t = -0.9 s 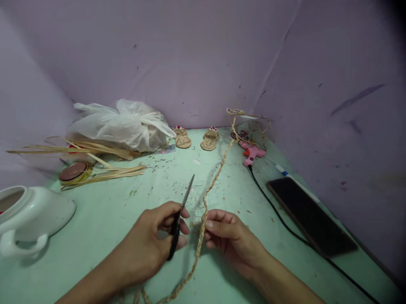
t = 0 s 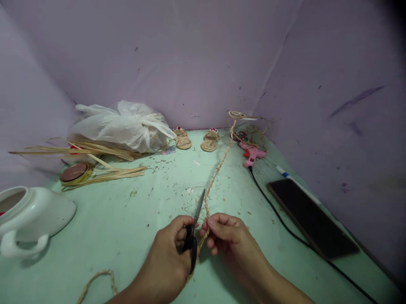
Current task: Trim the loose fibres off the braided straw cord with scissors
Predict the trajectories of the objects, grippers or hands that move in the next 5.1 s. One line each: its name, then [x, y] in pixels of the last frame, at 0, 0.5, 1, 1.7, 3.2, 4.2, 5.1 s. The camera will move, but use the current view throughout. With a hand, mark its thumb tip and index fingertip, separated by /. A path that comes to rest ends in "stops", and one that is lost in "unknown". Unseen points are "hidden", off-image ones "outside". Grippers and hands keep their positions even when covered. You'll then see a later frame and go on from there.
black-handled scissors: [194, 227] [192, 223] [189, 220] [191, 217] [188, 214] [179, 209] [192, 222]
braided straw cord: [208, 213] [210, 211] [209, 205] [206, 205] [211, 204] [209, 209] [206, 211]
left hand: [204, 249]/[200, 230] [198, 238]/[196, 225] [175, 237]/[192, 212] [173, 230]/[192, 206] [169, 232]/[189, 206] [172, 222]/[184, 209] [208, 243]/[197, 225]
right hand: [204, 222]/[204, 232] [206, 215]/[204, 218] [207, 218]/[207, 211] [208, 224]/[204, 217] [210, 212]/[204, 208] [206, 220]/[203, 217] [205, 216]/[198, 211]

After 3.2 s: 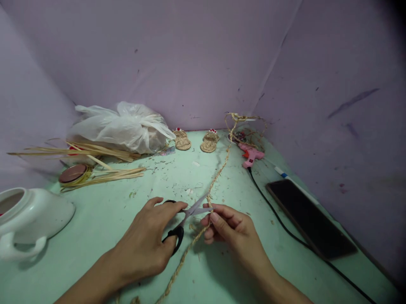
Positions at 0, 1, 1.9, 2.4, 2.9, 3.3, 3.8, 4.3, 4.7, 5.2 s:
black-handled scissors: [187, 215] [178, 210] [191, 222] [191, 216] [190, 220] [190, 221] [191, 229] [190, 215] [193, 220] [191, 222]
braided straw cord: [210, 204] [208, 210] [205, 212] [210, 203] [208, 203] [209, 203] [210, 205] [210, 203] [210, 202] [209, 205]
left hand: [169, 233]/[188, 207] [171, 223]/[184, 209] [208, 244]/[196, 226] [177, 235]/[192, 212] [173, 239]/[192, 210] [170, 238]/[191, 211] [174, 244]/[197, 222] [175, 237]/[193, 210] [178, 237]/[196, 208] [172, 238]/[193, 210]
right hand: [209, 213]/[203, 209] [205, 220]/[202, 218] [205, 217]/[198, 212] [209, 214]/[203, 214] [204, 220]/[198, 216] [204, 222]/[199, 223] [207, 219]/[202, 224] [207, 213]/[205, 217] [204, 219]/[200, 217] [204, 219]/[201, 223]

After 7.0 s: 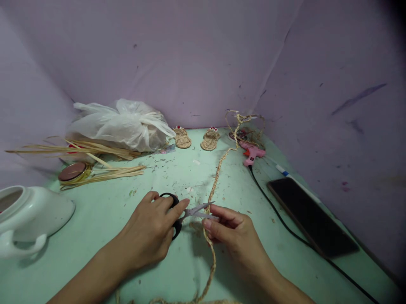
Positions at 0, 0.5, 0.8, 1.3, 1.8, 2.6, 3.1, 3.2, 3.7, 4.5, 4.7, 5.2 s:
black-handled scissors: [187, 213] [187, 211] [187, 211] [179, 207] [191, 216] [196, 228] [185, 216] [187, 218] [186, 216] [184, 213] [179, 208] [194, 226]
left hand: [168, 223]/[188, 202] [169, 220]/[189, 199] [165, 218]/[188, 198] [172, 219]/[188, 206] [210, 239]/[200, 217] [209, 251]/[200, 230] [168, 231]/[187, 207] [170, 230]/[189, 207] [168, 226]/[190, 206] [164, 222]/[187, 203] [170, 220]/[185, 205] [209, 250]/[203, 229]
right hand: [203, 221]/[204, 208] [201, 226]/[200, 218] [202, 227]/[198, 215] [207, 217]/[202, 206] [207, 220]/[208, 226] [205, 217]/[204, 212] [209, 215]/[211, 211] [210, 217]/[210, 208] [208, 222]/[207, 208] [208, 220]/[205, 208] [208, 218]/[206, 206] [205, 218]/[203, 213]

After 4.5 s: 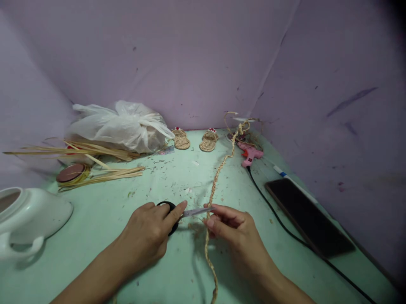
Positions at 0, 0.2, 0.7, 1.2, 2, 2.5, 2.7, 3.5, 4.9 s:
black-handled scissors: [183, 215] [178, 209] [193, 226] [178, 211] [185, 217] [182, 204] [175, 199] [188, 217] [188, 221]
braided straw cord: [209, 208] [209, 210] [205, 211] [214, 207] [211, 209] [190, 221] [182, 221] [204, 208] [195, 206]
left hand: [163, 223]/[185, 204] [169, 221]/[184, 206] [207, 251]/[201, 230] [169, 232]/[179, 213] [167, 228]/[187, 211] [186, 217]/[188, 202] [185, 216]/[181, 197] [173, 237]/[187, 215] [172, 240]/[188, 208]
right hand: [206, 221]/[204, 209] [206, 218]/[205, 207] [204, 218]/[202, 214] [211, 210]/[213, 205] [207, 215]/[208, 209] [187, 256]/[180, 253] [186, 254]/[182, 242] [204, 220]/[204, 211] [194, 232]/[193, 225]

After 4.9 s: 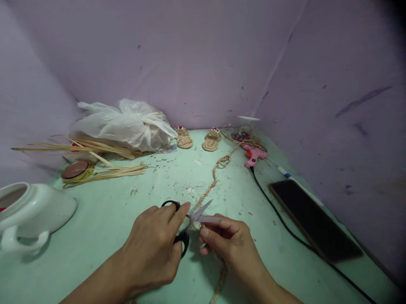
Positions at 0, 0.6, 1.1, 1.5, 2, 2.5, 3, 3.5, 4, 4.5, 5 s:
black-handled scissors: [191, 220] [191, 222] [188, 222] [180, 209] [188, 218] [187, 220] [185, 223] [180, 211] [188, 216] [183, 210] [189, 216]
braided straw cord: [199, 205] [200, 209] [199, 211] [202, 213] [203, 206] [200, 208] [198, 211] [208, 213] [205, 209] stops
left hand: [174, 239]/[191, 207] [171, 236]/[191, 206] [162, 233]/[188, 209] [167, 225]/[185, 209] [168, 234]/[188, 210] [166, 233]/[188, 206] [158, 235]/[186, 212] [164, 229]/[182, 218] [171, 235]/[189, 214] [174, 228]/[187, 214] [171, 232]/[190, 209]
right hand: [198, 231]/[196, 224] [199, 233]/[197, 223] [200, 232]/[195, 227] [203, 228]/[202, 215] [203, 222]/[201, 217] [199, 232]/[197, 222] [198, 233]/[194, 228] [202, 230]/[204, 221] [203, 234]/[198, 217] [207, 213]/[203, 218] [206, 220]/[200, 215]

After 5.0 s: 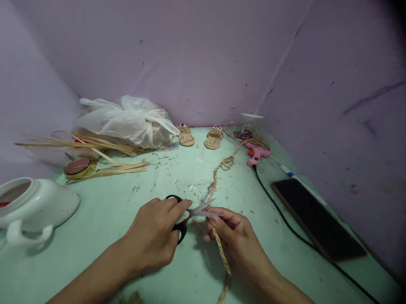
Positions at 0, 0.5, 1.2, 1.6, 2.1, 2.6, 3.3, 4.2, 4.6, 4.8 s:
black-handled scissors: [191, 213] [191, 217] [192, 222] [187, 212] [192, 219] [191, 221] [193, 221] [192, 218] stops
braided straw cord: [209, 205] [208, 205] [209, 207] [209, 208] [216, 215] [213, 213] [208, 211] [216, 208] stops
left hand: [173, 229]/[192, 206] [172, 232]/[194, 207] [171, 242]/[193, 211] [178, 232]/[192, 222] [206, 242]/[197, 223] [206, 241]/[198, 224] [205, 241]/[199, 224] [171, 227]/[191, 208] [168, 225]/[191, 209] [165, 230]/[190, 210]
right hand: [208, 217]/[202, 212] [206, 218]/[199, 212] [204, 224]/[197, 232] [206, 215]/[202, 213] [202, 225]/[204, 227] [212, 212]/[213, 221] [206, 224]/[208, 207] [212, 225]/[211, 198] [212, 229]/[209, 200] [212, 227]/[209, 200]

